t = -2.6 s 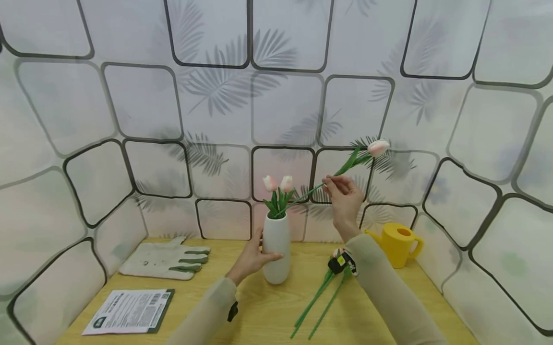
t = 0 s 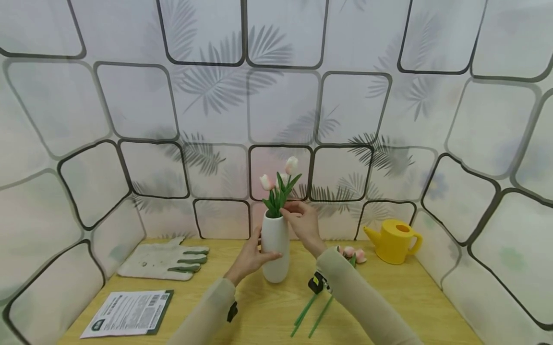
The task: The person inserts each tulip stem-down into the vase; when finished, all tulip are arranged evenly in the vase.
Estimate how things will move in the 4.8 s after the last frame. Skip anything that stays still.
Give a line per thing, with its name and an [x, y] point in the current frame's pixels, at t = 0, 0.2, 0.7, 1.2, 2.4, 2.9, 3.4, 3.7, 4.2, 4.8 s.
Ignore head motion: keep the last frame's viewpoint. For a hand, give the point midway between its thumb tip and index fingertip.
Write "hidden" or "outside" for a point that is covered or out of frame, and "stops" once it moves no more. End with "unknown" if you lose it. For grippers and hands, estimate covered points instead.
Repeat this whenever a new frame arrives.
pink tulip with green stem: [330, 300] [330, 300] [330, 300] [330, 300] [330, 300] [330, 300] [330, 300] [330, 300] [340, 282] [338, 285]
right hand: [282, 207] [284, 210] [288, 221] [302, 229] [321, 247] [329, 258] [333, 271] [337, 276] stops

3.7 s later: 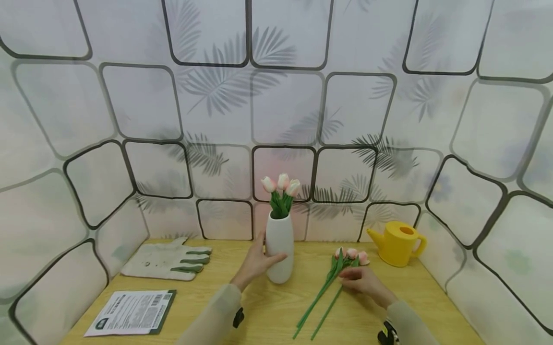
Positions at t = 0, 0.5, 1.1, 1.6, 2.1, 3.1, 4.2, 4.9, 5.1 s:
pink tulip with green stem: [341, 287] [343, 286] [343, 288] [340, 288] [345, 285] [340, 256] [343, 227] [345, 212] [343, 209]
right hand: [340, 278] [342, 281] [342, 281] [335, 285] [341, 279] [336, 253] [337, 228] [338, 214] [334, 212]

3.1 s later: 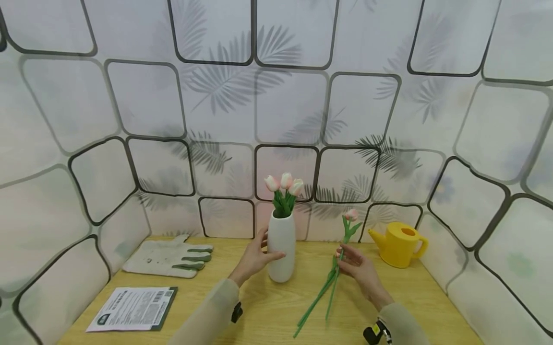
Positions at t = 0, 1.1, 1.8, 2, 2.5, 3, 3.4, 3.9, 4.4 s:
pink tulip with green stem: [341, 256] [345, 227] [348, 213] [346, 209] [341, 197] [341, 180] [343, 175] [336, 175] [312, 182]
right hand: [338, 253] [340, 228] [340, 214] [337, 212] [332, 198] [331, 183] [333, 176] [324, 180] [302, 191]

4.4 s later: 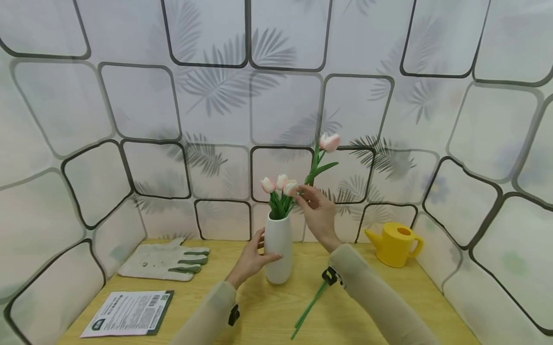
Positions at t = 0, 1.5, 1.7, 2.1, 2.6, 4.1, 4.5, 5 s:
pink tulip with green stem: [308, 183] [293, 199] stops
right hand: [297, 192] [290, 220] [296, 222] [311, 231] [320, 247] [332, 274] [329, 281] [330, 283]

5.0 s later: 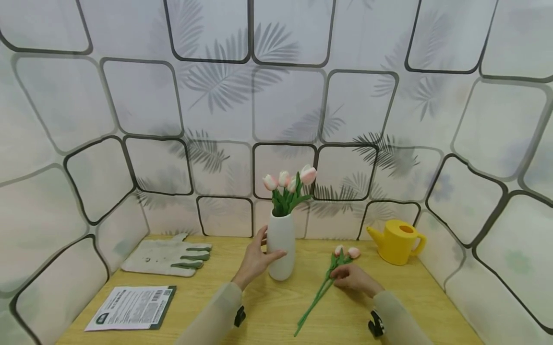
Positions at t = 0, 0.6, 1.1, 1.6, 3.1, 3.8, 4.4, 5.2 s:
pink tulip with green stem: [331, 282] [342, 280] [339, 265] [338, 253] [342, 208] [337, 186] [339, 162] [317, 155]
right hand: [332, 280] [336, 275] [336, 259] [335, 252] [334, 213] [328, 191] [328, 169] [307, 165]

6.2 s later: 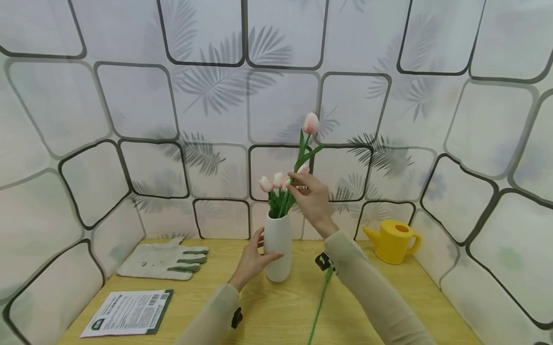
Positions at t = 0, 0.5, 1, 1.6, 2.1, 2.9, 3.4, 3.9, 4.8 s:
pink tulip with green stem: [295, 172] [284, 183] [282, 191] [286, 195] [279, 199] stops
right hand: [287, 180] [278, 191] [276, 198] [282, 204] [290, 208] [303, 222] [314, 245] [324, 269] [324, 285]

